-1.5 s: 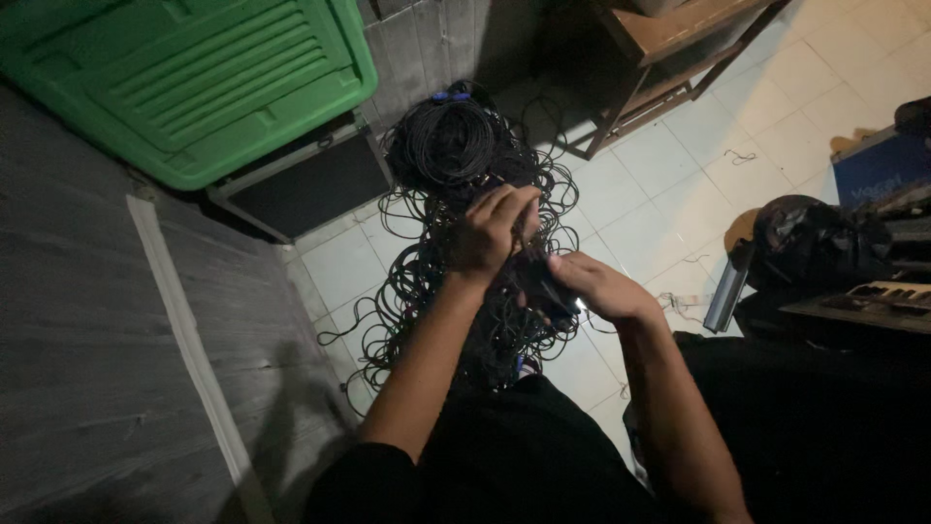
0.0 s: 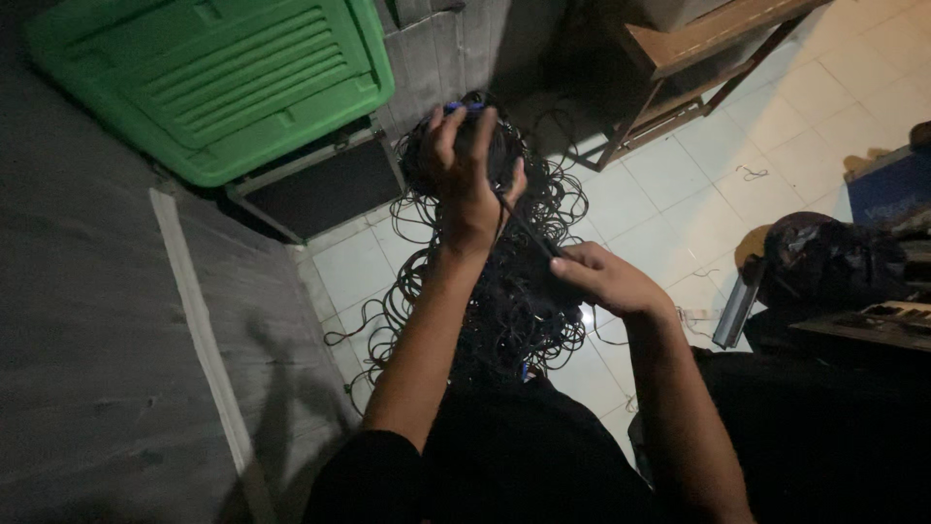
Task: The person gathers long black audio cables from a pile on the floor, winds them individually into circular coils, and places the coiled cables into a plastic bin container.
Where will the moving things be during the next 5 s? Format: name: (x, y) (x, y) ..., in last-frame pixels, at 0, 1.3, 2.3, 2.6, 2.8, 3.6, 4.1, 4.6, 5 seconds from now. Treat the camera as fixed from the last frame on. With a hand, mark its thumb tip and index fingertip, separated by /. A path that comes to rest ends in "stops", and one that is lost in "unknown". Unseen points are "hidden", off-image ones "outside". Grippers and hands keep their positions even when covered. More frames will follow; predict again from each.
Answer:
black audio cable with metal plugs: (553, 284) (701, 169) (587, 277) (622, 214) (658, 190) (582, 294) (645, 205) (749, 179) (590, 239)
left hand: (521, 162)/(484, 117) (544, 231)/(538, 226) (557, 218)/(548, 215) (545, 232)/(546, 237) (562, 256)/(559, 258) (558, 243)/(530, 247) (556, 232)/(548, 240) (492, 209)/(481, 236) (408, 143)/(423, 163)
right hand: (547, 263)/(555, 288) (695, 171)/(691, 140) (635, 256)/(561, 287) (690, 203)/(611, 210) (679, 194)/(652, 152) (573, 288)/(572, 290) (707, 185)/(647, 172) (741, 160)/(750, 143) (578, 243)/(577, 241)

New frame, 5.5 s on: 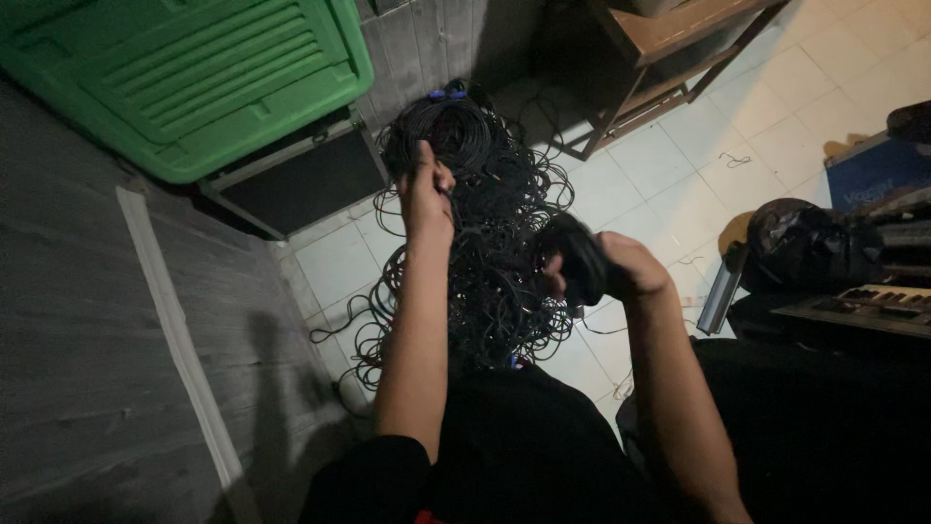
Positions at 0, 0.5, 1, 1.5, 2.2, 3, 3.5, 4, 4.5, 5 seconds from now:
black audio cable with metal plugs: (576, 259) (617, 104) (559, 195) (586, 243) (632, 168) (671, 180) (594, 277) (648, 245) (833, 166) (826, 135)
left hand: (420, 144)/(432, 179) (530, 207)/(532, 210) (527, 187)/(525, 207) (508, 178)/(510, 203) (553, 224)/(557, 225) (488, 193)/(503, 213) (333, 157)/(364, 158) (369, 176)/(392, 175) (371, 252)/(387, 241) (403, 276)/(394, 285)
right hand: (603, 239)/(561, 273) (619, 93)/(600, 60) (542, 210)/(549, 222) (623, 205)/(571, 245) (693, 152)/(619, 138) (629, 182)/(645, 184) (596, 284)/(589, 277) (719, 247)/(662, 250) (905, 214)/(869, 178) (900, 186)/(856, 150)

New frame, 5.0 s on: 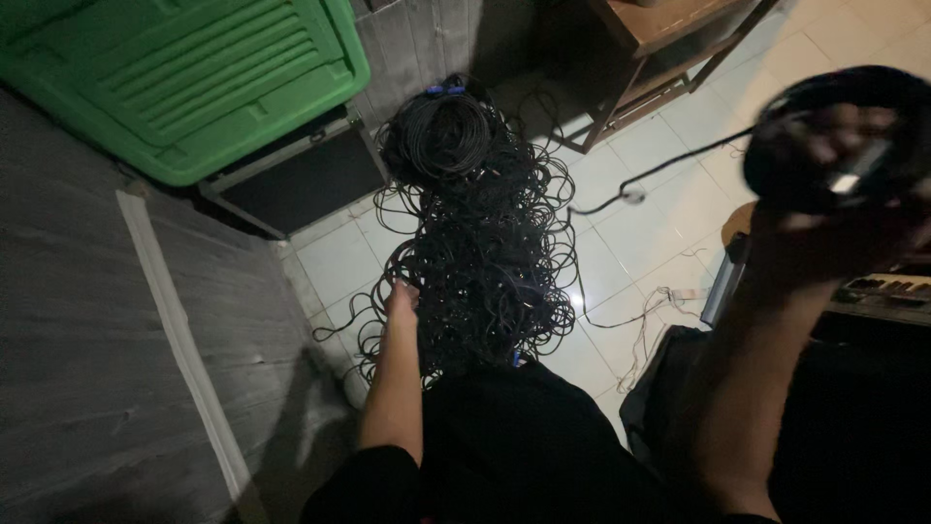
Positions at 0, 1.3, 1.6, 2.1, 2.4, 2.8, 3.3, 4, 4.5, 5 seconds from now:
black audio cable with metal plugs: (841, 141) (643, 188) (584, 249) (562, 246) (605, 203) (647, 167) (609, 197) (579, 252) (665, 165) (611, 191)
left hand: (405, 273)/(396, 282) (544, 221)/(526, 213) (525, 181)/(495, 201) (547, 170)/(544, 202) (558, 199)/(582, 207) (569, 232)/(577, 234) (554, 198)/(534, 215) (546, 182)/(541, 211) (564, 213)/(559, 224) (547, 178)/(535, 210)
right hand: (917, 195)/(872, 158) (602, 213)/(639, 205) (585, 269)/(586, 265) (641, 227)/(572, 231) (677, 191)/(596, 180) (662, 173)/(639, 142) (579, 224)/(594, 221) (633, 245)/(576, 250) (708, 163)/(663, 139) (583, 209)/(602, 207)

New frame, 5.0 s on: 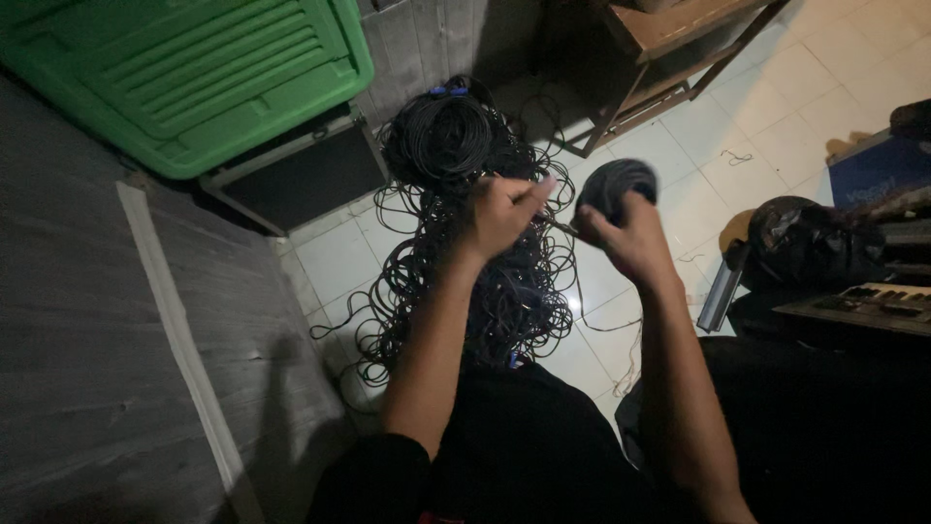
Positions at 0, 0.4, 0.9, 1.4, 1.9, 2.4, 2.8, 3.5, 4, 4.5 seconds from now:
black audio cable with metal plugs: (615, 195) (558, 276) (641, 160) (639, 184) (562, 255) (628, 171) (654, 157) (577, 259) (629, 210) (638, 188)
left hand: (551, 181)/(538, 212) (546, 167)/(539, 205) (547, 177)/(546, 207) (521, 158)/(505, 191) (538, 157)/(521, 192) (549, 189)/(560, 212) (545, 233)/(556, 225) (527, 209)/(523, 191) (513, 216)/(519, 212) (546, 229)/(521, 242)
right hand: (586, 213)/(605, 211) (589, 277)/(562, 277) (718, 147)/(645, 131) (605, 188)/(618, 192) (597, 248)/(569, 257) (653, 178)/(619, 168) (592, 178)/(607, 183) (564, 258)/(576, 258) (699, 210)/(634, 192) (604, 189)/(613, 183)

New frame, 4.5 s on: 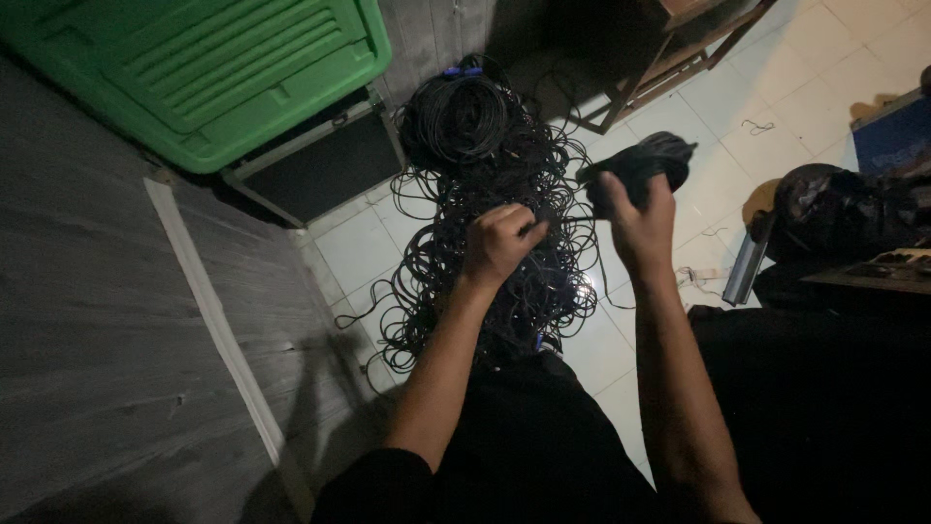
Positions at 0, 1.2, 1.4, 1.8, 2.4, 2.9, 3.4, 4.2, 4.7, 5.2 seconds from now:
black audio cable with metal plugs: (640, 172) (678, 189) (683, 191) (643, 202) (563, 271) (689, 185) (654, 207) (647, 252) (743, 215) (594, 296)
left hand: (548, 219)/(523, 233) (566, 208)/(559, 230) (568, 239)/(573, 226) (564, 236)/(560, 220) (554, 157)/(543, 175) (585, 196)/(575, 217) (599, 184)/(577, 201) (606, 173)/(597, 207) (631, 232)/(606, 247) (625, 174)/(595, 202)
right hand: (605, 175)/(615, 168) (716, 197)/(682, 160) (643, 191)/(651, 170) (595, 212)/(622, 221) (611, 260)/(582, 261) (720, 204)/(701, 168) (611, 229)/(635, 226) (704, 286)/(666, 234) (712, 216)/(715, 221) (609, 321)/(589, 301)

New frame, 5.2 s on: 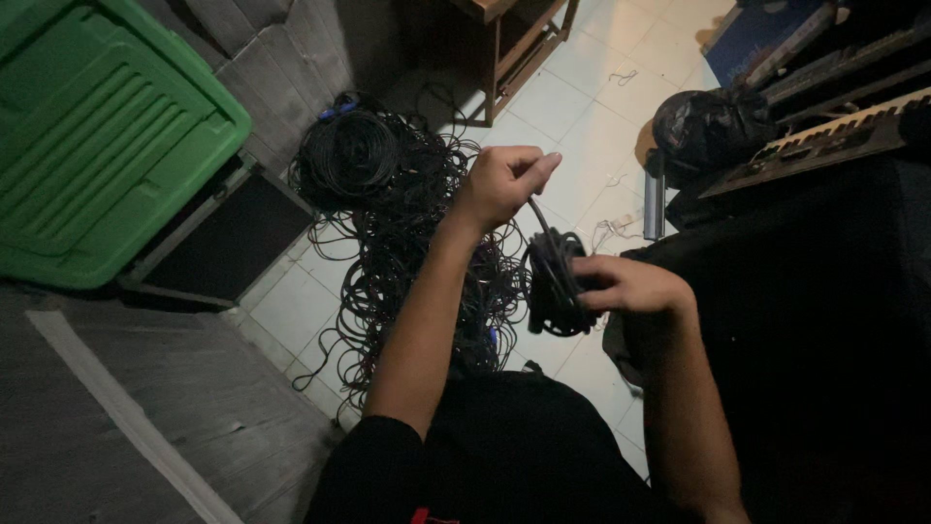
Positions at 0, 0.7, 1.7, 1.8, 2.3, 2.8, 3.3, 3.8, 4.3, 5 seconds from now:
black audio cable with metal plugs: (559, 282) (649, 164) (576, 285) (578, 277) (657, 188) (641, 180) (614, 203) (602, 233) (609, 223) (575, 187)
left hand: (555, 161)/(537, 193) (566, 198)/(551, 216) (561, 188)/(549, 215) (560, 186)/(548, 215) (573, 234)/(573, 228) (556, 242)/(588, 199) (577, 236)/(563, 191) (596, 283)/(597, 213) (597, 266)/(595, 205) (572, 206)/(565, 182)
right hand: (581, 304)/(561, 288) (635, 179)/(638, 174) (605, 305)/(590, 304) (614, 295)/(588, 280) (662, 188)/(653, 171) (619, 202)/(623, 201) (613, 217)/(607, 204) (595, 249)/(587, 238) (598, 243)/(589, 231) (612, 212)/(617, 207)

